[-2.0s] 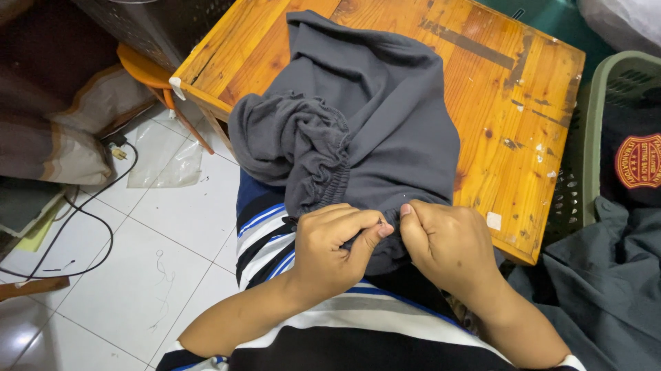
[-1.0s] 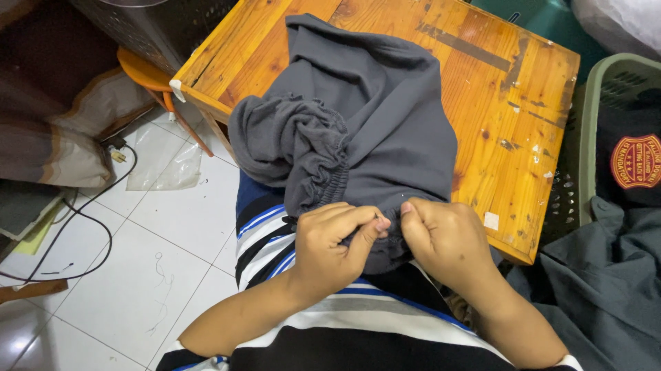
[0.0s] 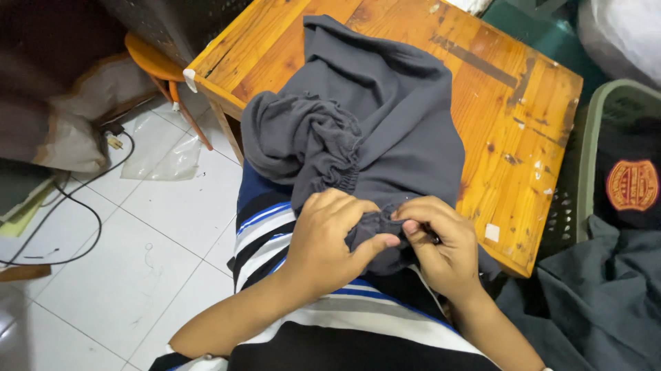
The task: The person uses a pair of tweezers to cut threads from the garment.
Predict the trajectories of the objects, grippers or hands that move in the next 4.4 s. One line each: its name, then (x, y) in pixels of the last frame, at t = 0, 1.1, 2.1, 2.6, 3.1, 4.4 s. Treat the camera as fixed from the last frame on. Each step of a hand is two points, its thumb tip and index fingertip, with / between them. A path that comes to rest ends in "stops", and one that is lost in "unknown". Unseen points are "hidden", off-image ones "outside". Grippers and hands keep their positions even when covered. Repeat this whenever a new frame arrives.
gray garment with elastic waistband: (360, 144) (362, 141) (365, 141) (369, 140) (368, 138) (374, 141)
small black tweezer-style thread snips: (430, 233) (421, 247) (419, 225) (405, 223) (383, 218) (448, 222)
left hand: (396, 240)/(377, 217) (386, 229)/(388, 227) (391, 227)/(389, 218) (368, 209)/(368, 221) (369, 213)/(368, 226) (301, 191)/(311, 200)
right hand: (407, 219)/(397, 223) (386, 228)/(392, 221) (405, 206)/(395, 218) (410, 228)/(390, 221) (377, 223)/(383, 205) (436, 243)/(431, 214)

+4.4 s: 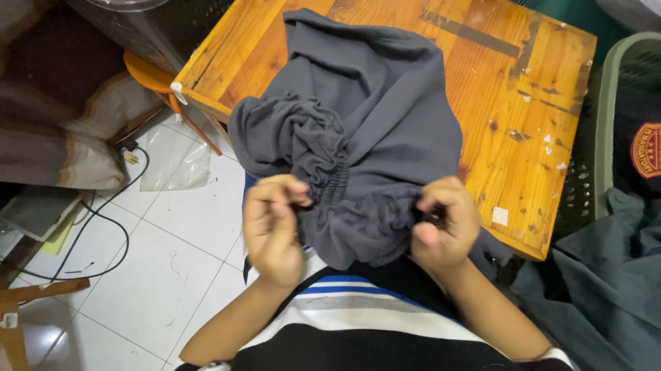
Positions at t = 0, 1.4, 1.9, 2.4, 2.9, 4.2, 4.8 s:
small black tweezer-style thread snips: (434, 215) hidden hidden hidden hidden hidden (416, 232)
left hand: (274, 199)/(289, 206) (377, 223)/(381, 216) (377, 220)/(381, 214) (378, 221)/(382, 214) (376, 220)/(380, 213) (374, 220)/(381, 216) (355, 206)/(359, 204)
right hand: (420, 239)/(418, 207) (410, 193)/(423, 238) (399, 186)/(414, 234) (399, 185)/(411, 232) (396, 186)/(408, 232) (397, 187)/(409, 232) (374, 229)/(390, 212)

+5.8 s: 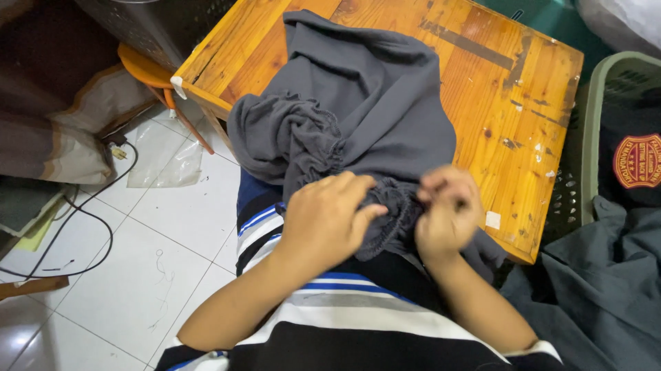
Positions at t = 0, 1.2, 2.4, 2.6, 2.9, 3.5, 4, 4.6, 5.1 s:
gray garment with elastic waistband: (347, 139) (358, 153) (364, 161) (366, 161) (366, 153) (369, 154) (368, 152) (368, 148) (362, 146)
small black tweezer-style thread snips: hidden (449, 155) (419, 213) (426, 210) (427, 204) (421, 216) (427, 215) (425, 243) (404, 233)
left hand: (384, 208)/(371, 188) (308, 181)/(309, 179) unknown
right hand: (460, 186)/(428, 186) (409, 152)/(445, 162) (411, 195)/(420, 211) (414, 192)/(426, 208) (409, 192)/(425, 207) (399, 198)/(410, 216) (397, 210)/(425, 221) (440, 271)/(408, 228) (375, 226)/(380, 209)

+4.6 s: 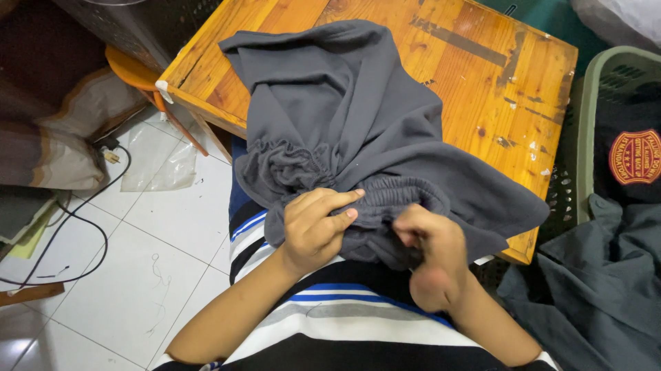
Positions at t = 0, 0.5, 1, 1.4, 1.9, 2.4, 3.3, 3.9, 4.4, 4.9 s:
small black tweezer-style thread snips: (416, 243) (396, 233) (397, 233) (387, 233) (388, 233) (388, 233) (411, 191) (415, 180) (416, 188) (418, 176)
left hand: (346, 211)/(352, 214) (343, 206)/(344, 218) (345, 208)/(345, 219) (347, 210)/(347, 221) (347, 209)/(347, 221) (347, 210)/(347, 222) (358, 198)/(365, 195) (339, 173)/(352, 180) (349, 181)/(362, 189) (377, 198)/(378, 187)
right hand: (430, 271)/(399, 228) (367, 226)/(372, 209) (371, 225)/(372, 217) (367, 224)/(369, 223) (368, 224)/(369, 225) (367, 223)/(367, 224) (383, 185)/(377, 190) (379, 179)/(376, 169) (379, 185)/(377, 189) (387, 176)/(384, 180)

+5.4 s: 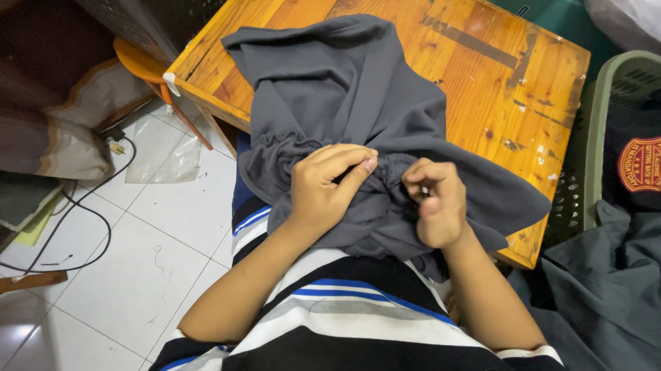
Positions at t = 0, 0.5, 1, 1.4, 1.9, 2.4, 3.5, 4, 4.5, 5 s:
small black tweezer-style thread snips: (424, 192) (388, 176) (375, 170) (376, 173) (371, 181) (370, 180) (362, 188) (401, 196) (410, 190) (409, 184)
left hand: (373, 160)/(380, 160) (363, 156)/(367, 158) (362, 160)/(362, 163) (365, 168)/(364, 170) (360, 178)/(358, 177) (361, 180)/(361, 180) (350, 183)/(355, 192) (247, 190)/(265, 183) (334, 181)/(334, 180) (358, 174)/(363, 178)
right hand: (435, 197)/(410, 174) (380, 177)/(389, 164) (377, 173)/(381, 163) (378, 177)/(382, 167) (374, 185)/(378, 172) (373, 183)/(378, 171) (366, 193)/(369, 181) (384, 200)/(393, 177) (387, 176)/(389, 169) (391, 171)/(384, 171)

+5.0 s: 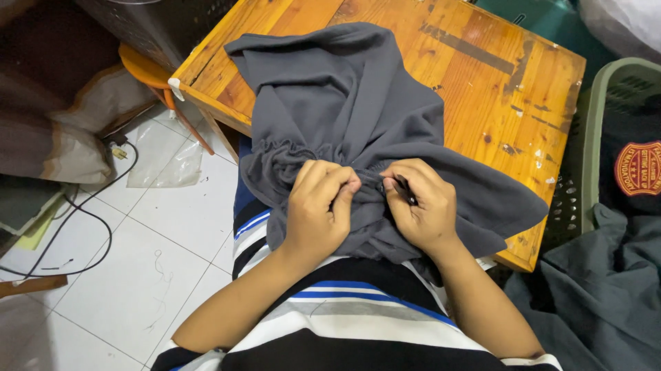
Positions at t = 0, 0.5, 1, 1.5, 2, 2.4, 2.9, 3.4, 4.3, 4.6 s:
small black tweezer-style thread snips: (406, 190) (407, 189) (407, 190) (412, 174) (443, 179) (435, 181) (421, 173) stops
left hand: (356, 180)/(360, 184) (321, 161)/(323, 170) (364, 162)/(362, 172) (361, 175)/(350, 155) (367, 184)/(371, 187) (389, 197)/(389, 186) (341, 154)/(354, 170) (371, 194)/(369, 180) (372, 188)/(370, 182) (364, 184)/(366, 184)
right hand: (388, 177)/(381, 176) (390, 175)/(384, 175) (389, 177)/(385, 177) (390, 165)/(384, 172) (411, 174)/(407, 186) (408, 175)/(403, 190) (399, 164)/(395, 184) (400, 163)/(389, 181) stops

